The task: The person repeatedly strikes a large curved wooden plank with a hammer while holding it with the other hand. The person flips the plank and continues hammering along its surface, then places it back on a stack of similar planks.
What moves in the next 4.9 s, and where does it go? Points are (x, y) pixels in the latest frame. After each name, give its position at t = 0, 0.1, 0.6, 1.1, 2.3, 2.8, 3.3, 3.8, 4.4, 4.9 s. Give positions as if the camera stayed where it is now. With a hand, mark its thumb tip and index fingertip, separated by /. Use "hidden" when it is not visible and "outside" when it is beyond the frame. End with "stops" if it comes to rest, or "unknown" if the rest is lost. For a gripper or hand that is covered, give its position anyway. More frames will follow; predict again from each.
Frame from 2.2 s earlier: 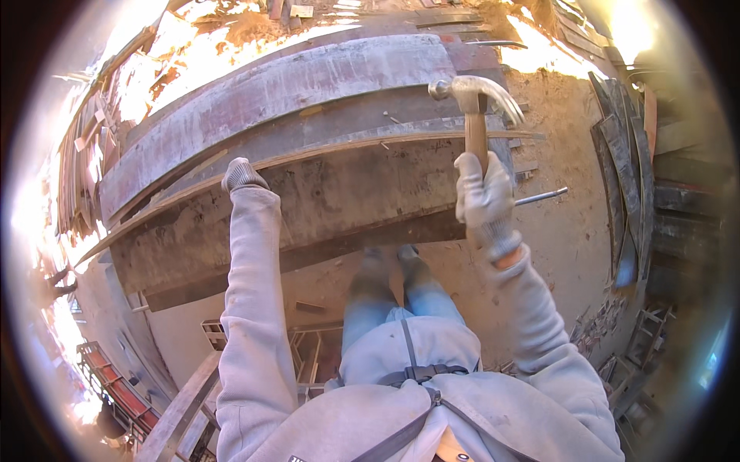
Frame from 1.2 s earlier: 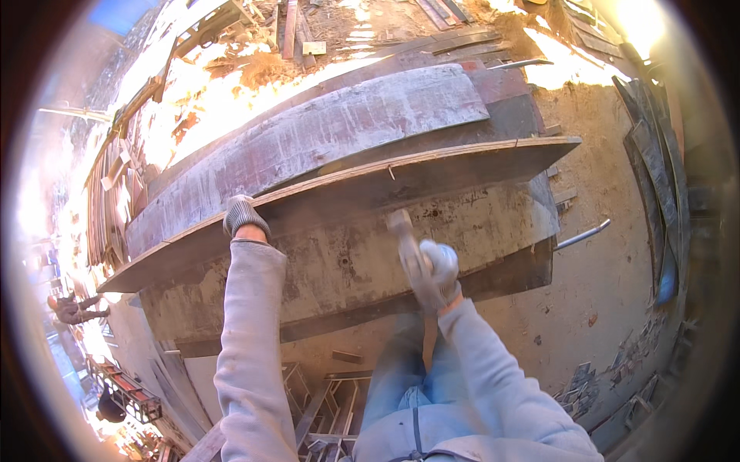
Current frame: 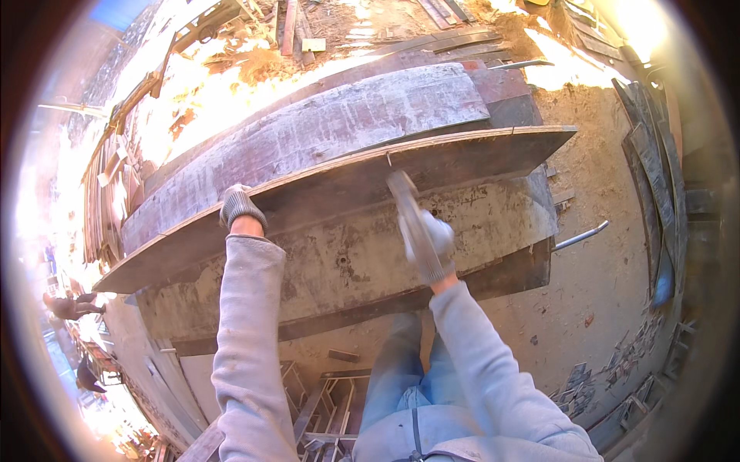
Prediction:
claw hammer with wooden handle: (416, 226) (408, 212) (417, 200) (511, 182) (421, 174) (432, 197) (419, 180) (426, 235) (402, 314) (426, 299)
long dark MARINEPLEX plywood plank: (306, 191) (305, 186) (306, 190) (308, 228) (297, 245) (280, 253) (296, 246) (303, 264) (285, 275) (307, 266)
left hand: (243, 181)/(250, 190) (241, 182)/(248, 190) (244, 179)/(244, 197) (261, 235)/(262, 241) (281, 241)/(271, 263) (291, 251)/(285, 270) (319, 235)/(317, 246) (340, 269)/(328, 277) (341, 289)/(317, 305) (336, 265)/(305, 267)
right hand: (403, 228)/(412, 233) (404, 229)/(411, 233) (423, 202)/(434, 208) (514, 196)/(526, 191) (424, 175)/(432, 165) (440, 180)/(442, 172) (423, 177)/(432, 150) (446, 211)/(422, 226) (403, 330)/(411, 321) (430, 339)/(437, 325)

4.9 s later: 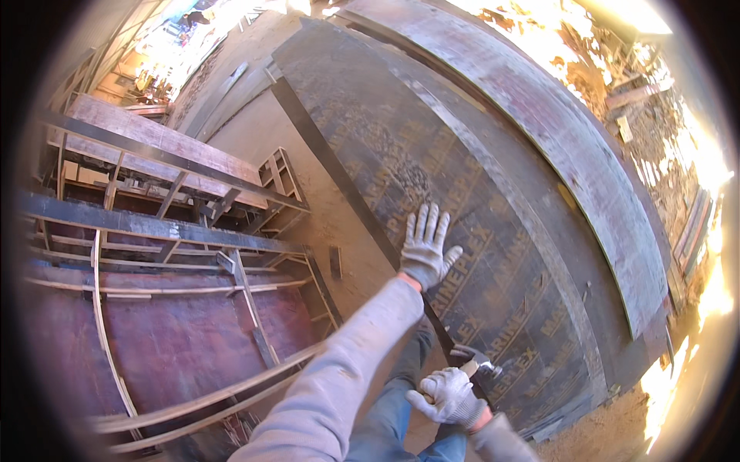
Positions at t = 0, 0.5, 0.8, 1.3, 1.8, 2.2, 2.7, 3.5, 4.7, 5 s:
claw hammer with wooden handle: (464, 372) (511, 398) outside outside (524, 461) (556, 443) outside outside outside (491, 459)
long dark MARINEPLEX plywood plank: (430, 191) (430, 191) (430, 191) (430, 191) (479, 269) (484, 271) (464, 296) (537, 350) (471, 375) (483, 338)
left hand: (460, 248)/(447, 212) (470, 239)/(469, 205) (466, 238)/(467, 205) (453, 242)/(444, 216) (473, 323)/(464, 324) (483, 335)/(477, 332) (477, 378)/(440, 354) (491, 406)/(490, 395) outside (426, 448)/(445, 443)
right hand: (419, 392)/(436, 392) (469, 451)/(484, 452) outside (570, 458)/(557, 459) (567, 425)/(550, 434) (576, 429)/(558, 435) outside outside outside outside

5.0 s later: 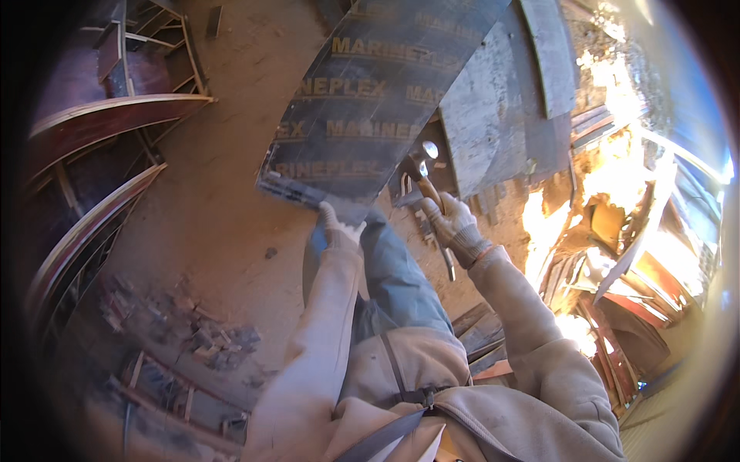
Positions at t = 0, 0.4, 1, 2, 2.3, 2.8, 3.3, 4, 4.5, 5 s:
claw hammer with wooden handle: (427, 187) (374, 174) (348, 161) (326, 164) (319, 138) (345, 168) (310, 160) (310, 155) (377, 147) (356, 176)
long dark MARINEPLEX plywood plank: (399, 46) (365, 38) (356, 36) (351, 34) (355, 35) (363, 36) (359, 38) (359, 42) (361, 39) (362, 45)
left hand: (316, 208)/(335, 212) (264, 189)/(279, 195) (261, 178)/(286, 190) (257, 172)/(278, 182) (262, 173)/(283, 180) (267, 176)/(284, 186) (272, 179)/(290, 190) (273, 185)/(292, 193) (273, 184)/(290, 193) (272, 194)/(276, 205)
right hand: (423, 205)/(431, 211) (375, 194)/(387, 187) (343, 173)/(345, 159) (331, 183)/(338, 167) (320, 168)/(329, 152) (344, 179)/(347, 159) (318, 182)/(340, 162) (302, 165)/(351, 157) (378, 176)/(386, 171) (371, 191)/(376, 181)

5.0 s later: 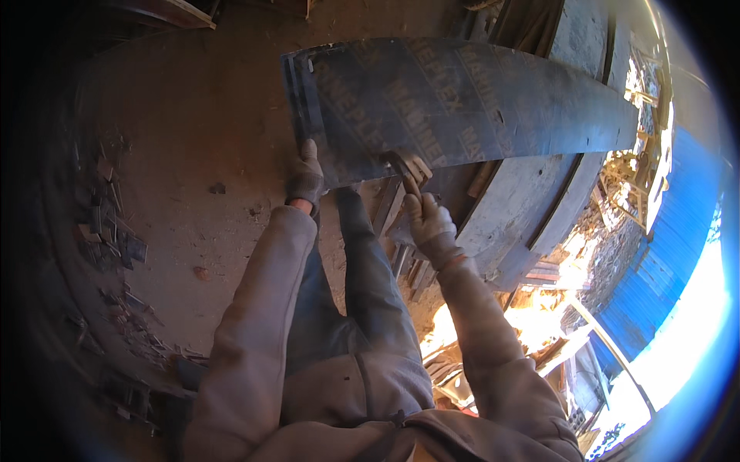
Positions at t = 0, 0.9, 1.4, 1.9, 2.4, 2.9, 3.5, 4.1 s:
claw hammer with wooden handle: (412, 186) (487, 190) (473, 73) (487, 112) (497, 112) (509, 102) (501, 105) (503, 111)
long dark MARINEPLEX plywood plank: (480, 98) (509, 81) (506, 78) (499, 80) (498, 83) (491, 73) (493, 79) (498, 83)
left hand: (309, 135)/(292, 147) (268, 83)/(270, 101) (275, 100)/(291, 112) (294, 102)/(304, 119) (298, 101)/(310, 122) (303, 96)/(319, 119) (303, 96)/(315, 121) (298, 96)/(308, 123)
right hand: (418, 208)/(421, 203) (478, 220)/(478, 224) (490, 101)/(492, 93) (500, 124)/(504, 122) (504, 123)/(511, 129) (504, 110)/(506, 114) (497, 117)/(503, 121) (500, 119)/(503, 113)

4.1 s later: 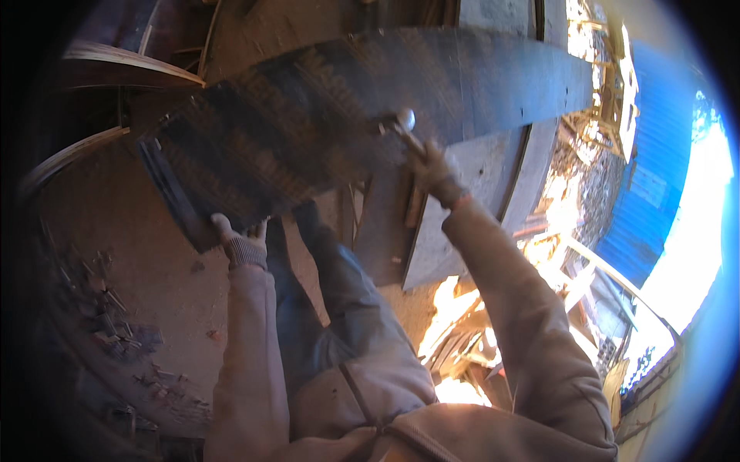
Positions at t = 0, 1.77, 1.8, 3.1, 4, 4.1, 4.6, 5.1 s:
claw hammer with wooden handle: (410, 140) (417, 161) (425, 166) (417, 139) (429, 183) (398, 162) (433, 160) (442, 177)
left hand: (212, 211)/(236, 217) (213, 210)/(235, 210) (212, 210)/(234, 209) (212, 210)/(240, 212) (208, 214)/(236, 219) (207, 212)/(236, 214) (205, 207)/(232, 207) (201, 201)/(226, 200)
right hand: (408, 153)/(412, 140) (418, 174)/(412, 187) (423, 182)/(416, 187) (421, 142)/(426, 137) (415, 179)/(398, 189) (409, 180)/(396, 192) (428, 183)/(438, 181) (450, 190)/(456, 183)

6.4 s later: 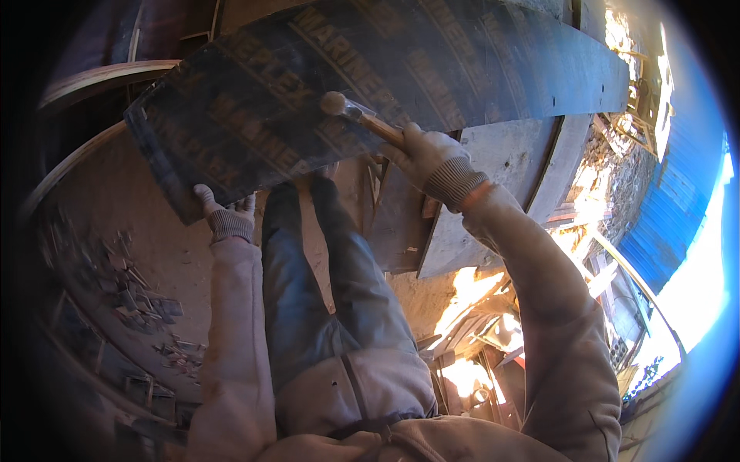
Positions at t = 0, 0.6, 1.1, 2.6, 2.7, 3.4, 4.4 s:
claw hammer with wooden handle: (376, 126) (453, 146) (470, 121) (489, 209) (452, 160) (450, 169) (502, 171)
long dark MARINEPLEX plywood plank: (416, 64) (410, 65) (420, 62) (428, 62) (432, 65) (441, 69) (471, 64)
left hand: (195, 182)/(223, 187) (196, 181)/(224, 185) (196, 180)/(223, 185) (200, 178)/(226, 180) (204, 181)/(230, 180) (207, 183)/(234, 185) (193, 220)/(230, 212)
right hand: (391, 151)/(414, 148) (453, 148)/(461, 144) (458, 154)/(468, 151) (463, 212)/(465, 203) (457, 194)/(455, 193) (456, 190)/(460, 206) (487, 166)/(475, 165)

